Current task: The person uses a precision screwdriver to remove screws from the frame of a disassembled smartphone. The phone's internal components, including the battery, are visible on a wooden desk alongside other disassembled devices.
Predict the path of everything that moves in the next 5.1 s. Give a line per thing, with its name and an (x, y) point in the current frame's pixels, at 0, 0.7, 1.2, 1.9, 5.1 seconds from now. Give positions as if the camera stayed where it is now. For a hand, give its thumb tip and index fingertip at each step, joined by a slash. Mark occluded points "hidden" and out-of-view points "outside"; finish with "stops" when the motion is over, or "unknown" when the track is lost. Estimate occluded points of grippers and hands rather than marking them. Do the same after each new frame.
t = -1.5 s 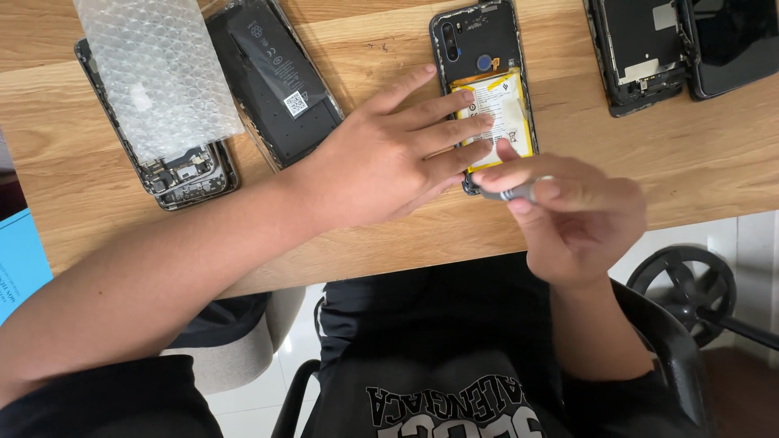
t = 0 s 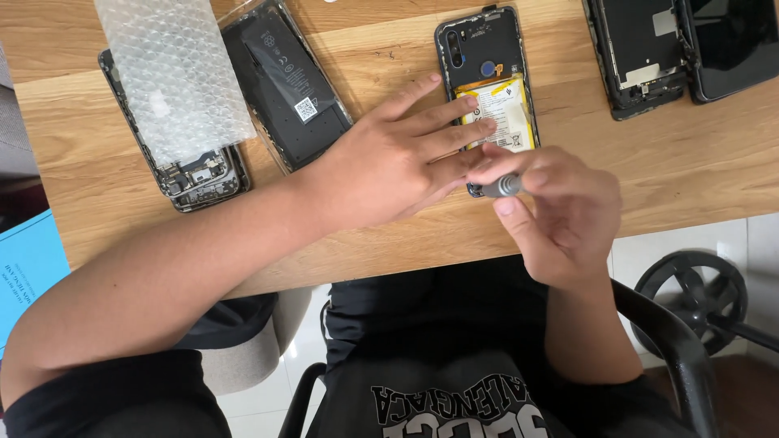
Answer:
grey precision screwdriver: (506, 185) (517, 178) (528, 167) stops
left hand: (470, 173)/(482, 156) (465, 178)/(489, 153) (463, 208)/(437, 232) outside unknown
right hand: (497, 202)/(528, 184) (497, 195)/(552, 165) (503, 180)/(570, 152) (488, 188)/(554, 155) (514, 183)/(558, 159)

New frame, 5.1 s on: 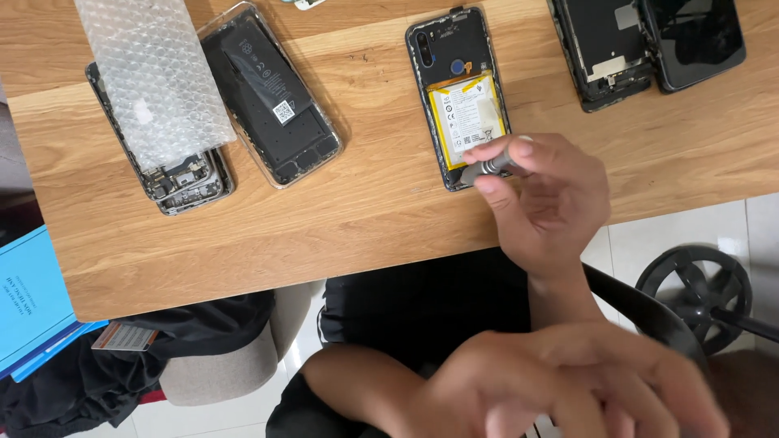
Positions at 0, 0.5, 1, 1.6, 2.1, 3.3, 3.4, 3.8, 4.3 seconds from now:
grey precision screwdriver: (492, 165) (492, 161) (496, 162) (489, 166) (487, 161) (514, 144) (514, 145) (588, 135) (610, 136)
right hand: (482, 178)/(517, 152) (466, 174)/(521, 144) (484, 174)/(525, 146) (451, 190)/(526, 151) (476, 174)/(524, 145) (497, 164)/(570, 106) (496, 166)/(568, 109) (573, 142)/(677, 101) (592, 148)/(706, 104)

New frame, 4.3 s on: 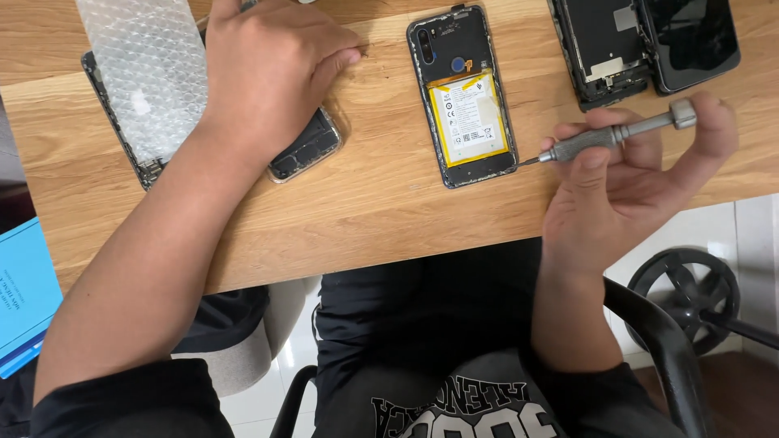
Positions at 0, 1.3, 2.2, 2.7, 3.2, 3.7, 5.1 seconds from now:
grey precision screwdriver: (611, 136) (561, 154) (571, 156) (569, 155) (569, 155) (567, 155) (557, 151)
left hand: (352, 40)/(351, 54) (429, 178)/(444, 172) (426, 175)/(443, 171) (422, 173)/(443, 169) (425, 171)/(442, 170) (423, 174)/(442, 170) (435, 175)/(442, 170)
right hand: (593, 147)/(705, 106) (548, 157)/(613, 143) (552, 158)/(629, 150) (551, 157)/(622, 146) (550, 158)/(625, 143) (549, 157)/(624, 145) (563, 153)/(600, 135)

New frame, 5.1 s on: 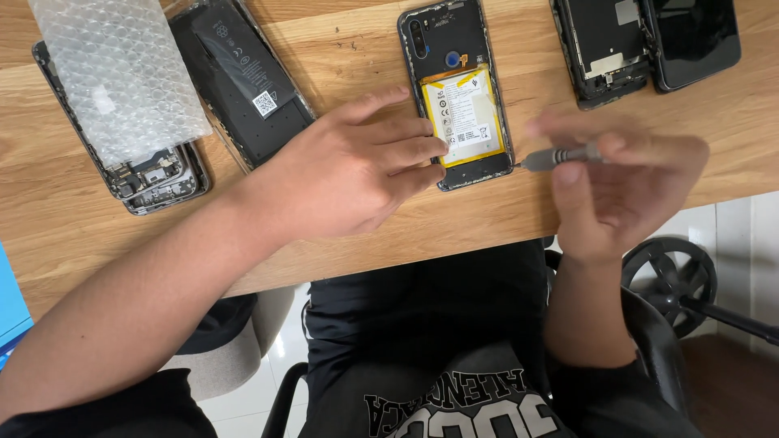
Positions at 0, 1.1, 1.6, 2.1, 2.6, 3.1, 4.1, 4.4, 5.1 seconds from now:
grey precision screwdriver: (559, 157) (519, 165) (513, 166) (551, 152) (538, 160) (519, 176) (535, 152) (533, 154) (520, 161)
right hand: (563, 158)/(605, 142) (498, 170)/(572, 146) (486, 170)/(546, 144) (524, 154)/(617, 145) (515, 165)/(598, 149) (509, 181)/(554, 177) (522, 153)/(595, 139) (497, 164)/(578, 137) (477, 181)/(565, 145)

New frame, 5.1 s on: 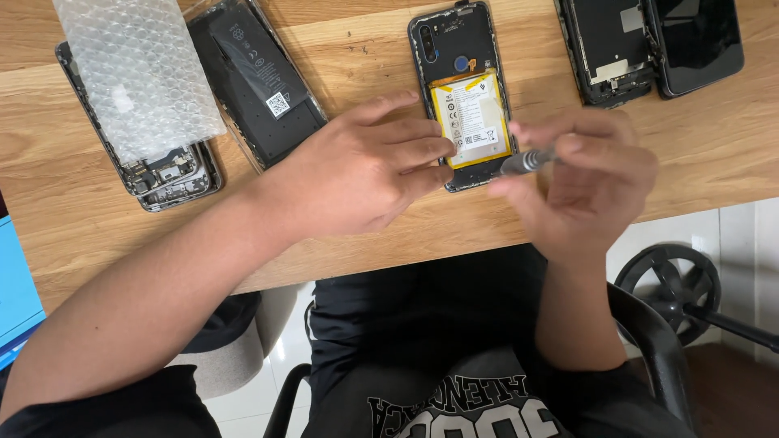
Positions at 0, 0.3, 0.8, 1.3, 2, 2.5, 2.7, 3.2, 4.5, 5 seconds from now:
grey precision screwdriver: (528, 162) (523, 166) (534, 153) (534, 156) (537, 157) (531, 162) (528, 166) (528, 160) (539, 154) (543, 151)
left hand: (431, 178)/(445, 174) (428, 176)/(443, 174) (431, 173)/(444, 172) (435, 175)/(444, 172) (433, 176)/(445, 173) (434, 179)/(446, 176) (429, 178)/(444, 174) (429, 177)/(445, 173) (435, 197)/(465, 181) (431, 209)/(479, 183)
right hand: (485, 182)/(573, 146) (500, 198)/(556, 163) (505, 167)/(574, 137) (529, 165)/(575, 138) (530, 169)/(582, 141) (494, 176)/(562, 151) (503, 186)/(557, 155) (500, 170)/(561, 148) (508, 168)/(580, 139) (521, 164)/(589, 131)

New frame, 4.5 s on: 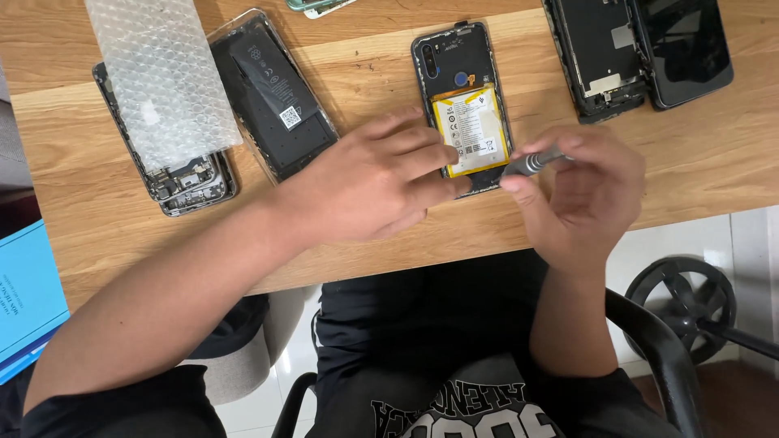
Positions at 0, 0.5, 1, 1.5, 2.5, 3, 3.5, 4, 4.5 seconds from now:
grey precision screwdriver: (533, 162) (537, 159) (529, 167) (530, 173) (551, 147) (554, 152) (558, 162) (563, 173) (595, 158)
left hand: (437, 203)/(466, 188) (434, 215)/(479, 190) (435, 212)/(478, 189) (435, 215)/(479, 188) (434, 208)/(480, 185) (434, 208)/(478, 185) (481, 221)/(473, 174) (475, 189)/(467, 190) (375, 63)/(365, 77)
right hand: (505, 176)/(570, 147) (517, 171)/(579, 140) (529, 174)/(569, 158) (527, 184)/(558, 161) (528, 155)/(599, 120) (532, 157)/(606, 127) (538, 169)/(613, 142) (546, 179)/(625, 151) (584, 166)/(665, 135)

